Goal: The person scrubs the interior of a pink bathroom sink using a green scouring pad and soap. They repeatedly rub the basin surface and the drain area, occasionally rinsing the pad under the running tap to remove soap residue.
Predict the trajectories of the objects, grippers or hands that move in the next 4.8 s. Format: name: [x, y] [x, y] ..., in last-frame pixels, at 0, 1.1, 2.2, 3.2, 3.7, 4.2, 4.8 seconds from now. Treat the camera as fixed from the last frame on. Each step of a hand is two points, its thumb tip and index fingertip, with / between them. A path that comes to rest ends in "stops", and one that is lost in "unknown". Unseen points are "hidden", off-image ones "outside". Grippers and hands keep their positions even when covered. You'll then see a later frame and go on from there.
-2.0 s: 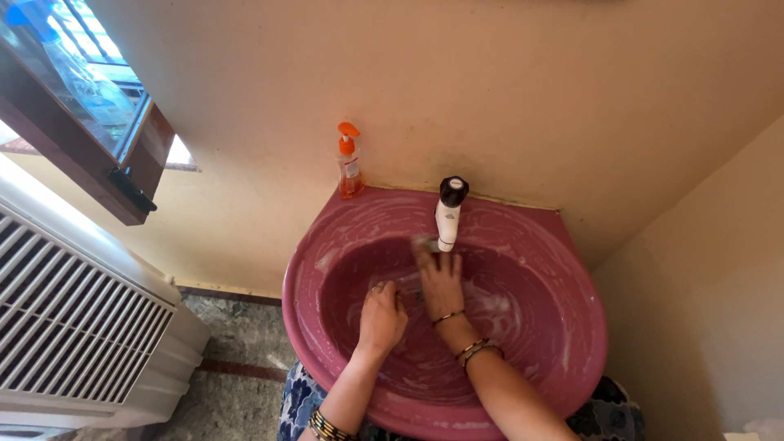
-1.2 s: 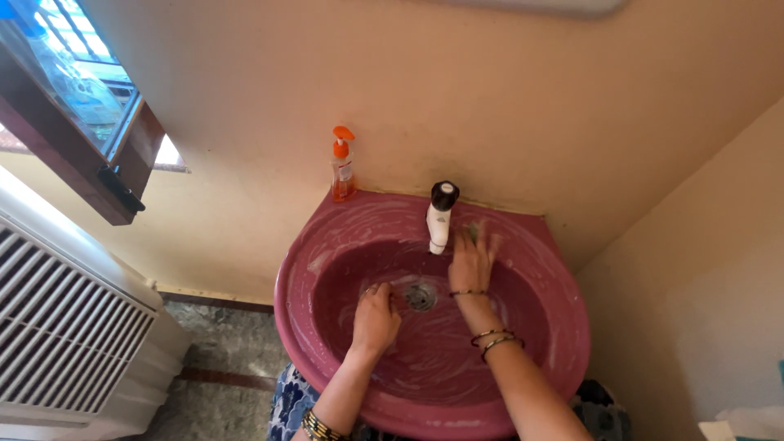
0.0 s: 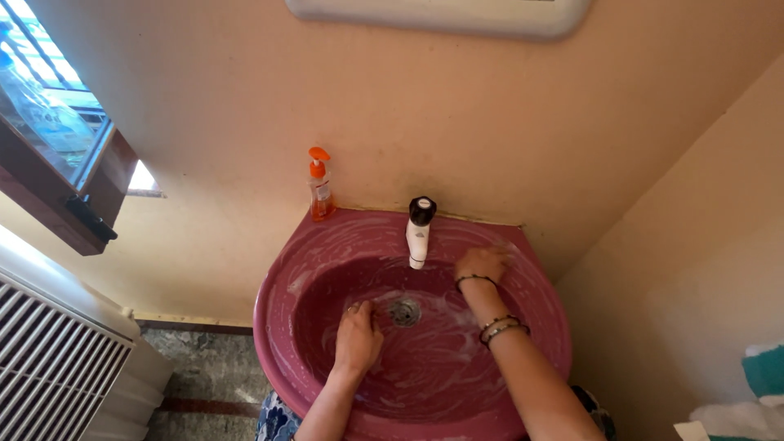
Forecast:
green scouring pad: hidden [470, 242] [390, 247] [290, 271] [402, 407] [416, 403] [515, 366]
left hand: [370, 319]/[372, 306] [370, 321]/[373, 310] [361, 309]/[357, 298] [332, 279]/[318, 261] [328, 287]/[323, 273] [365, 301]/[367, 289] [375, 310]/[380, 301]
right hand: [469, 258]/[490, 251] [454, 261]/[460, 235] [389, 286]/[380, 248] [335, 270]/[320, 262] [415, 405]/[396, 415] [421, 409]/[417, 397] [516, 389]/[509, 383]

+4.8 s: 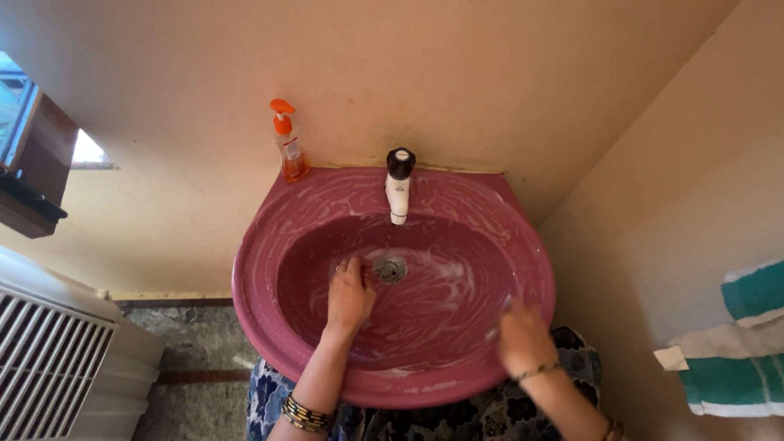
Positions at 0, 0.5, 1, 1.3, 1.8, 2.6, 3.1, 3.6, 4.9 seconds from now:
green scouring pad: [503, 314] [501, 223] [371, 383] [473, 372] [351, 362] [341, 264] [335, 212] [327, 202] [448, 196]
left hand: [362, 274]/[365, 265] [355, 277]/[356, 269] [359, 274]/[362, 269] [354, 274]/[356, 267] [336, 251]/[340, 246] [297, 249]/[304, 246] [326, 230]/[325, 226] [332, 238]/[329, 228] [374, 241]/[373, 235]
right hand: [506, 335]/[498, 331] [500, 241]/[493, 226] [366, 398]/[372, 383] [464, 389]/[464, 364] [341, 373]/[341, 352] [281, 313]/[270, 288] [329, 226]/[324, 218] [322, 218]/[326, 194] [451, 209]/[447, 196]

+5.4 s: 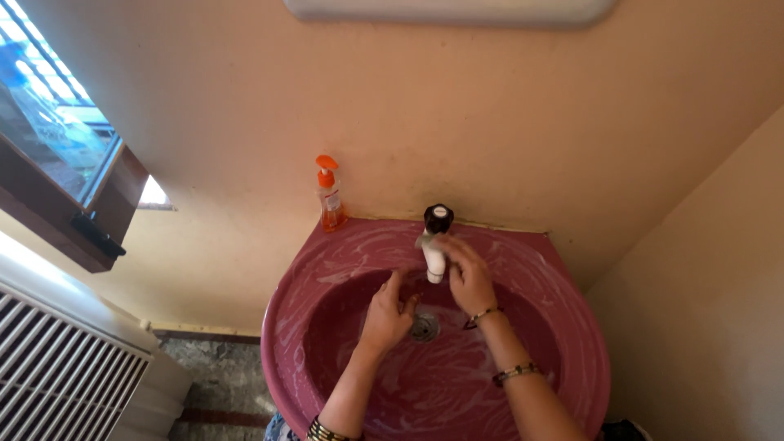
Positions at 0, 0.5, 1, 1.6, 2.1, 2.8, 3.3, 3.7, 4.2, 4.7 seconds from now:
green scouring pad: [428, 241] [452, 270] [432, 276] [455, 258] [451, 261] [453, 262] [443, 273] [433, 277] [439, 283] [432, 283]
left hand: [415, 299]/[409, 268] [420, 295]/[419, 253] [421, 292]/[420, 257] [422, 296]/[418, 259] [422, 296]/[419, 263] [419, 295]/[419, 257] [409, 280]/[413, 265] [402, 282]/[402, 268] [411, 283]/[410, 266] [420, 292]/[419, 261]
right hand: [455, 263]/[437, 241] [453, 278]/[461, 276] [443, 282]/[429, 268] [454, 261]/[455, 241] [441, 265]/[447, 253] [452, 268]/[446, 253] [450, 263]/[432, 262] [442, 260]/[423, 263] [444, 268]/[432, 280] [425, 288]/[429, 270]

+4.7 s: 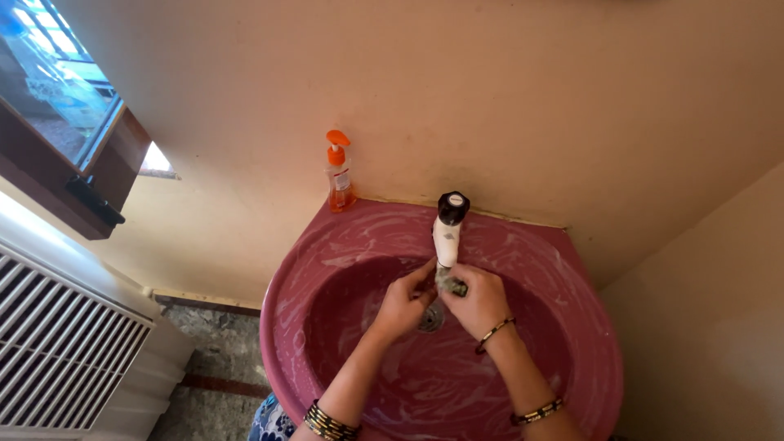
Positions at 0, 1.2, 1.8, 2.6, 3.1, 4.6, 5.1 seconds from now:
green scouring pad: [450, 283] [484, 266] [452, 287] [453, 288] [451, 287] [451, 288] [465, 278]
right hand: [442, 288]/[447, 269] [475, 267]/[487, 268] [458, 269]/[445, 272] [455, 267]/[442, 272] [458, 269]/[445, 271] [457, 268]/[442, 271] [462, 272]/[468, 259]

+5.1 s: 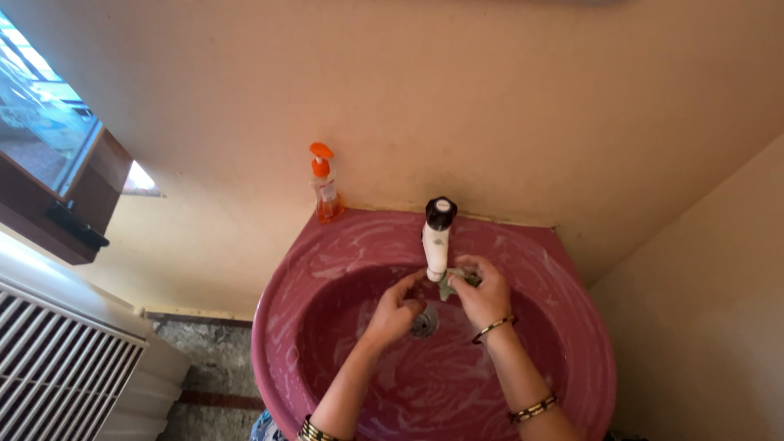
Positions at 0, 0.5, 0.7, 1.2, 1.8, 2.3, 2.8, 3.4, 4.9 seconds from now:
green scouring pad: [456, 282] [454, 286] [459, 256] [428, 260] [474, 238] [453, 228] [428, 202] [439, 215] hidden
left hand: [420, 304]/[430, 273] [423, 305]/[430, 270] [419, 306]/[425, 269] [416, 336]/[424, 293] [424, 311]/[431, 272] [423, 312]/[431, 272] [421, 311]/[429, 270] [419, 307]/[428, 270] [382, 313]/[385, 285]
right hand: [453, 277]/[459, 263] [447, 288]/[449, 276] [460, 264]/[463, 241] [434, 267]/[424, 262] [479, 230]/[483, 222] [452, 236]/[462, 223] [417, 226]/[416, 218] [442, 223]/[443, 208] [502, 293]/[545, 274]

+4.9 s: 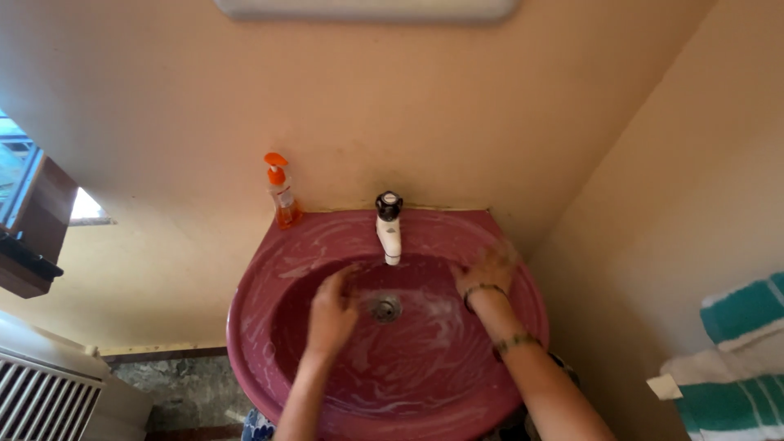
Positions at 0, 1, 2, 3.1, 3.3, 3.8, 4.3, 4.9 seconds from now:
green scouring pad: hidden [348, 374] [383, 330] [399, 286] [376, 273] [388, 269] [375, 269] [352, 232]
left hand: [352, 290]/[351, 267] [324, 320]/[327, 301] [332, 325]/[333, 314] [335, 324]/[337, 312] [337, 325]/[339, 312] [334, 326]/[338, 312] [335, 327]/[338, 314] [325, 319]/[329, 306]
right hand: [452, 265]/[485, 245] [352, 385]/[345, 373] [387, 349]/[384, 343] [400, 279]/[401, 279] [382, 274]/[381, 269] [396, 268]/[390, 265] [380, 272]/[378, 261] [342, 242]/[357, 218]

